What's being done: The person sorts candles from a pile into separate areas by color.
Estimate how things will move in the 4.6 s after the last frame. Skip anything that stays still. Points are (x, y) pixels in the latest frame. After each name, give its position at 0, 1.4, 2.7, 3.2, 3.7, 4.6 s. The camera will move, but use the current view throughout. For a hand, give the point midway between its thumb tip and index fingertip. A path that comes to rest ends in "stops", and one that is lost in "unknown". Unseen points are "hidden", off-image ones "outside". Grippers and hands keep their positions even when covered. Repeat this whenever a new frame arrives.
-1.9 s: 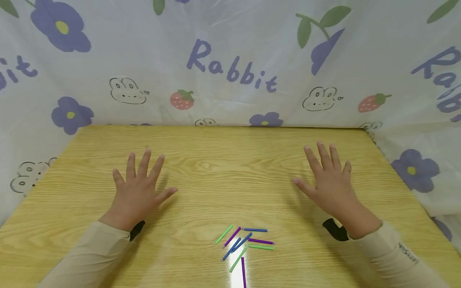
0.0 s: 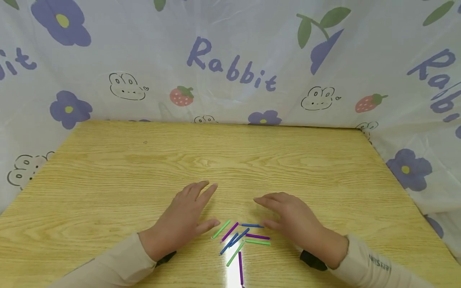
green candle: (258, 242) (258, 242) (255, 244) (258, 232) (266, 201) (260, 174)
left hand: (211, 202) (221, 220) (217, 227) stops
right hand: (252, 211) (251, 240) (255, 243) (255, 230) (261, 200) (255, 175)

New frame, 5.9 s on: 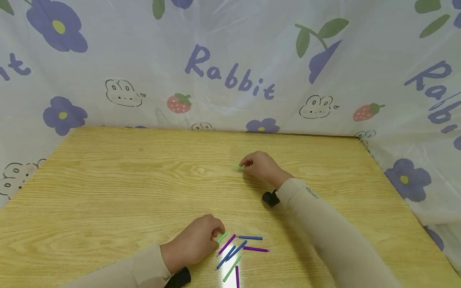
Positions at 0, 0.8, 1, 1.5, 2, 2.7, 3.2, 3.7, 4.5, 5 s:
green candle: (242, 168) (236, 159) stops
right hand: (236, 167) (232, 160) (232, 157) (231, 159) (231, 159) (231, 155) (233, 144) (238, 150) (238, 175) (239, 194)

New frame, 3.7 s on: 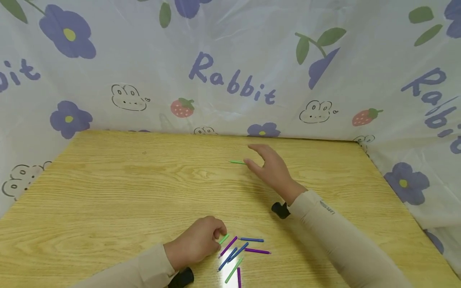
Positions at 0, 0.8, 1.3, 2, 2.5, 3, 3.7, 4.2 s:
right hand: (240, 152) (240, 177) (240, 195) (235, 217) (231, 232) (228, 241) (227, 257) (229, 262)

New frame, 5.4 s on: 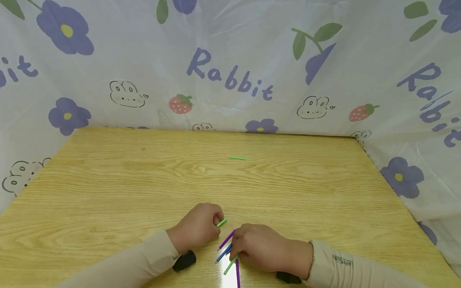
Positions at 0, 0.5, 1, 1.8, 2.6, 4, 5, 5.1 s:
green candle: (221, 223) (216, 200) (218, 184) (223, 167) (227, 151) (236, 156) (239, 160) (239, 160)
left hand: (212, 225) (209, 200) (211, 184) (215, 167) (221, 152) (230, 155) (232, 159) (231, 159)

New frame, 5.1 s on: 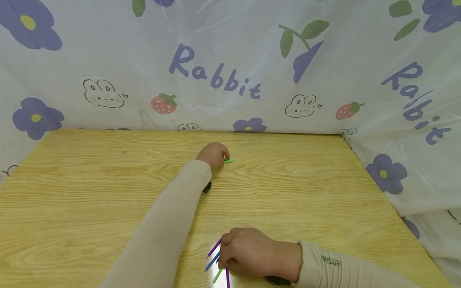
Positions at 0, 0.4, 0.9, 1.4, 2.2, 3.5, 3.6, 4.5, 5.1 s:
left hand: (219, 160) (220, 160) (221, 160) (221, 160) (220, 153) (208, 182) (208, 185) (207, 225) (208, 238)

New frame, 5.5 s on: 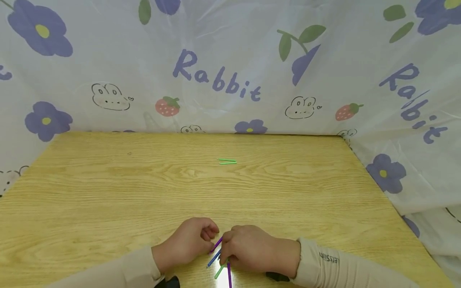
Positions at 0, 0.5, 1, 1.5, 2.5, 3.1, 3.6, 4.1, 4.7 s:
green candle: (220, 270) (220, 270) (220, 270) (221, 269) (225, 258) (231, 231) (238, 208) (239, 192) (238, 179)
right hand: (219, 259) (219, 260) (219, 260) (219, 259) (224, 249) (232, 226) (236, 205) (237, 191) (237, 179)

